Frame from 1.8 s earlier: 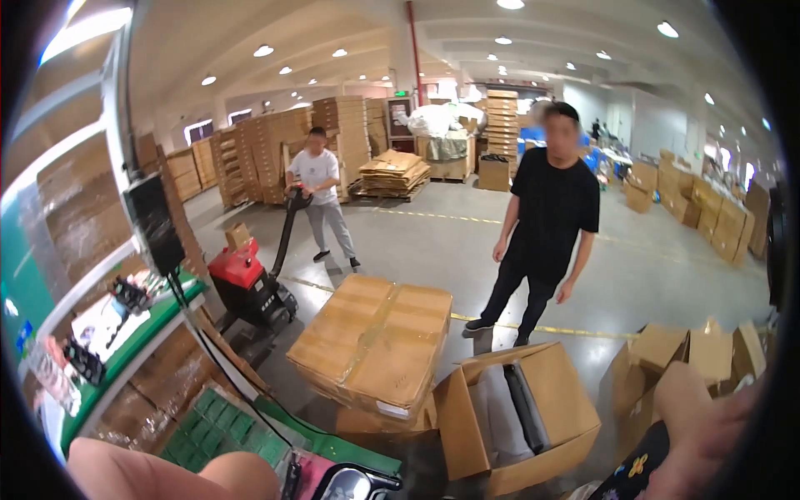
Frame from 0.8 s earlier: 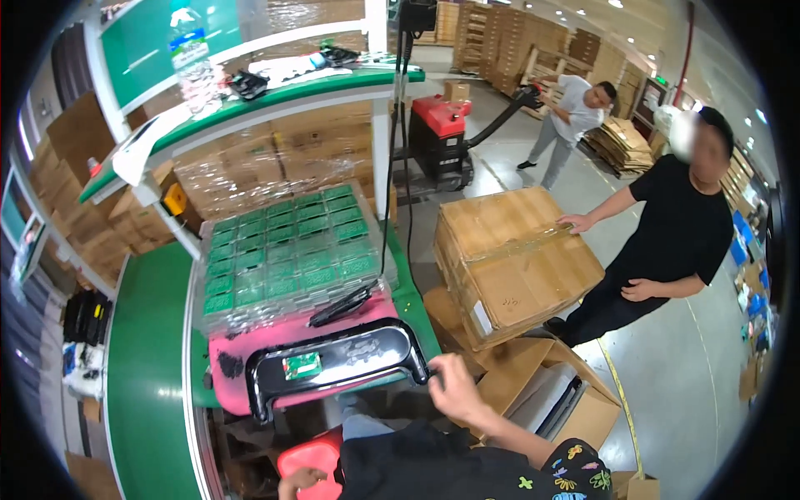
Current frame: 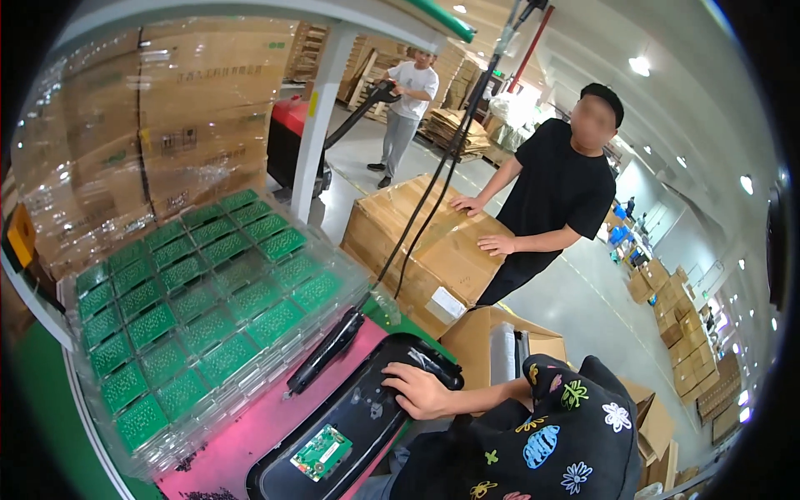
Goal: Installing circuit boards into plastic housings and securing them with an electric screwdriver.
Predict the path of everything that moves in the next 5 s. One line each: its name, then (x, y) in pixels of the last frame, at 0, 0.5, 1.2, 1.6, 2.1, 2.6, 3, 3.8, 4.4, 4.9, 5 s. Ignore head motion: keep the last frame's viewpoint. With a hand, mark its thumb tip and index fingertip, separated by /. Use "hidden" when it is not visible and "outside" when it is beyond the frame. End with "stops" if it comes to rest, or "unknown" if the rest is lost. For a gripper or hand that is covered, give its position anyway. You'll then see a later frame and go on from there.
black plastic housing with circuit board: (352, 422) (352, 422) (342, 423) (337, 422) (358, 422) (357, 416) (357, 419) (358, 419) (347, 418) (360, 433) (332, 431)
left hand: (318, 475)/(322, 477) (299, 449)/(301, 452) outside outside (318, 488)/(304, 450) (317, 482)/(303, 455) (320, 485)/(300, 457) unknown
right hand: (400, 399)/(386, 384) (397, 409)/(385, 395) (399, 385)/(397, 390) (400, 382)/(397, 386) (394, 403)/(394, 406) (396, 406)/(396, 408) (398, 405)/(397, 408) (400, 404)/(399, 407) (400, 401)/(400, 406) (419, 398)/(414, 398) (443, 398)/(439, 395)

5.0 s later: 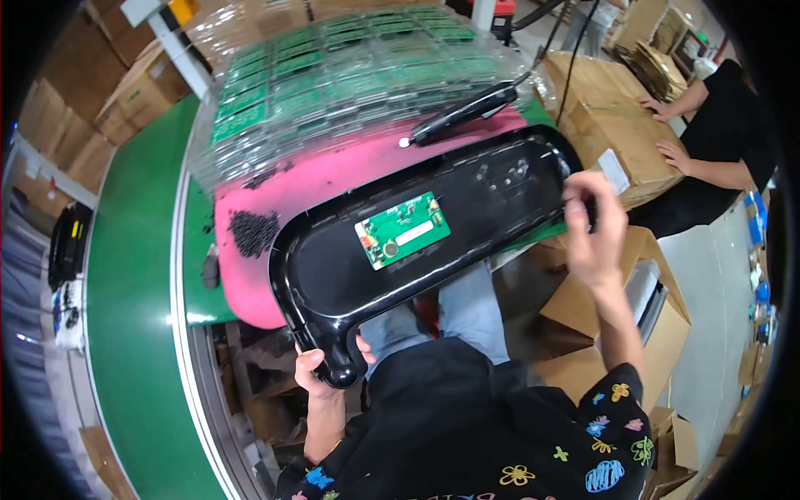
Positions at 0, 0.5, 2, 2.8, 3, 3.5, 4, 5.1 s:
black plastic housing with circuit board: (431, 215) (214, 171) hidden hidden hidden hidden hidden hidden
black plastic housing: (652, 312) (652, 312) (652, 312) (652, 312) (652, 312) (652, 312) (652, 312) (621, 320)
open cardboard box of housings: (619, 319) (619, 319) (619, 319) (634, 331) (630, 329) (620, 326) (619, 310) (597, 320)
left hand: (307, 351)/(346, 318) (209, 402)/(218, 351) (421, 245)/(431, 243) (479, 250)/(487, 248) (490, 263)/(499, 256) (481, 265)/(488, 259) (478, 258)/(486, 255) (492, 265)/(496, 259)
right hand: (574, 202)/(569, 186) (375, 466)/(380, 459) (609, 346)/(627, 352) (578, 345)/(585, 353) (577, 343)/(582, 349) (553, 318)/(559, 331) (563, 284)/(575, 300) (589, 339)/(593, 345)

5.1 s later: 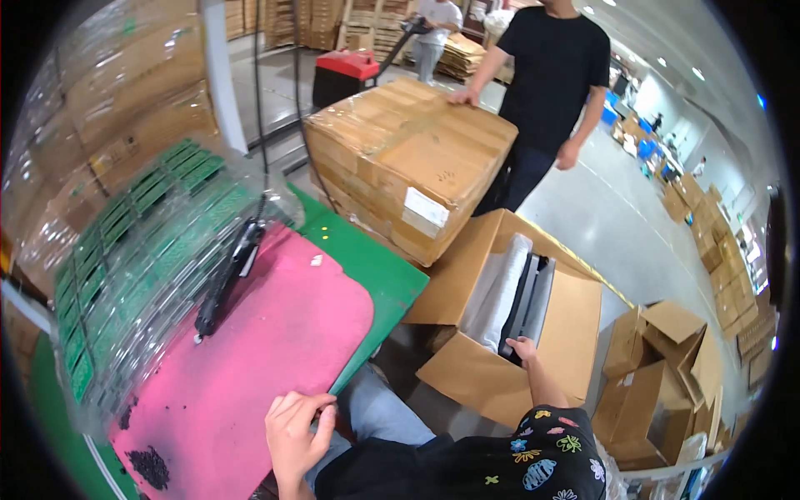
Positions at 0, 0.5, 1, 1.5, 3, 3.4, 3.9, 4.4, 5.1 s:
black plastic housing: (521, 306) (503, 332) (269, 410) (280, 394) stops
green circuit board: hidden hidden hidden hidden (190, 366) (205, 381) (257, 411) (261, 397) (266, 396)
black electric screwdriver: (230, 278) (230, 278) (230, 278) (219, 294) hidden (222, 288) stops
left hand: (330, 409)/(330, 403) (445, 422)/(421, 369) (255, 496)/(233, 460) (184, 396)/(171, 385) (174, 395)/(151, 350) (205, 406)/(167, 365) (257, 453)/(225, 398) (261, 439)/(233, 398) unknown
right hand: (503, 340)/(513, 338) (537, 316)/(541, 289) (347, 390)/(295, 398) (204, 293)/(201, 288) (198, 330)/(159, 322) (204, 350)/(172, 324) (302, 405)/(265, 363) (304, 383)/(275, 355) (307, 382)/(273, 356)

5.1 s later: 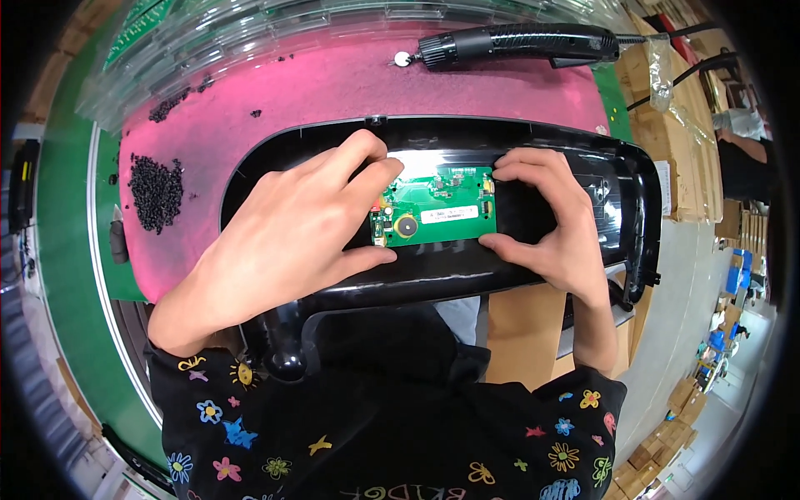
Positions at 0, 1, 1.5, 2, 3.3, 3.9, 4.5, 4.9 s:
black electric screwdriver: (515, 45) (515, 45) (522, 3) (687, 137) (664, 271) (654, 158) (552, 102) (680, 252)
right hand: (496, 234)/(504, 178) (628, 89)/(648, 46) outside unknown

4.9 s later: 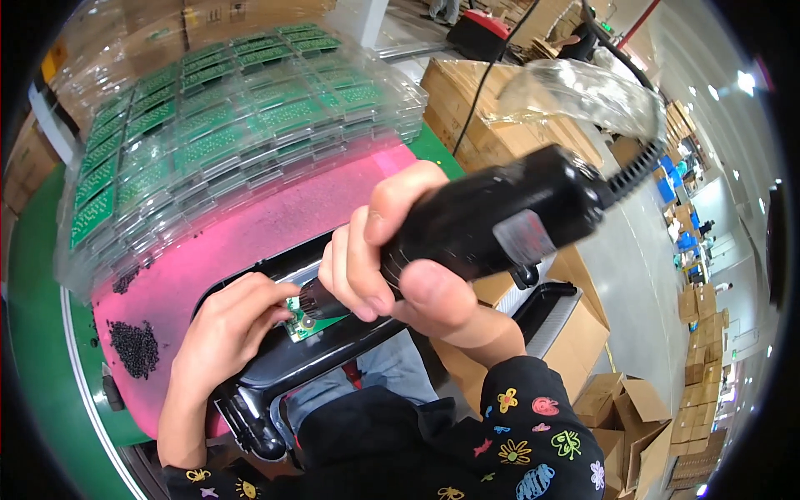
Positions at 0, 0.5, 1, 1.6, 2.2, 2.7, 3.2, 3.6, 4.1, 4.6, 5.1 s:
black electric screwdriver: (456, 231) (435, 248) (426, 262) (387, 222) (363, 219) (367, 228) (402, 258) (398, 269) (391, 261) (427, 268) (429, 276)
left hand: (288, 316)/(291, 292) (291, 306)/(286, 284) (297, 316)/(292, 293) (237, 252)/(234, 247) (262, 276)/(249, 270) (280, 295)/(267, 287) (302, 305)/(297, 293) (286, 279)/(268, 286) (289, 287)/(275, 282) (305, 314)/(295, 300) (300, 319)/(293, 294)
right hand: (422, 278)/(373, 208) (483, 301)/(419, 212) (477, 297)/(407, 222) (325, 234)/(298, 199) (275, 253)/(265, 230) (282, 273)/(279, 225) (453, 286)/(387, 219) (348, 312)/(317, 262) (270, 360)/(269, 296) (451, 326)/(377, 233) (503, 336)/(414, 248)

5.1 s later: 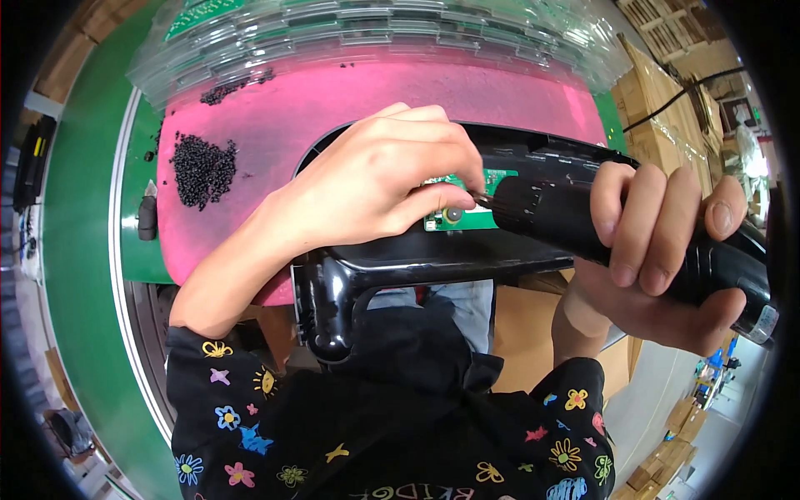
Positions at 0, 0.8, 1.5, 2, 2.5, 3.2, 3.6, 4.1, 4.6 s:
black plastic housing: (462, 212) (462, 212) (465, 209) (524, 218) (515, 188) (444, 279) hidden (63, 325) hidden
green circuit board: (470, 203) (470, 203) (469, 205) (481, 216) (469, 183) (405, 298) (18, 294) (71, 336) hidden
black electric screwdriver: (631, 240) (641, 206) (569, 89) stops
left hand: (450, 209)/(462, 176) (394, 124)/(415, 101) (380, 150)/(404, 118) (381, 159)/(402, 140) (383, 142)/(401, 111) (345, 185)/(345, 161) (84, 325)/(67, 308) (80, 351)/(83, 336) (333, 238)/(238, 49)
right hand: (732, 343)/(727, 221) (662, 212)/(624, 158) (665, 114)/(660, 75) unknown

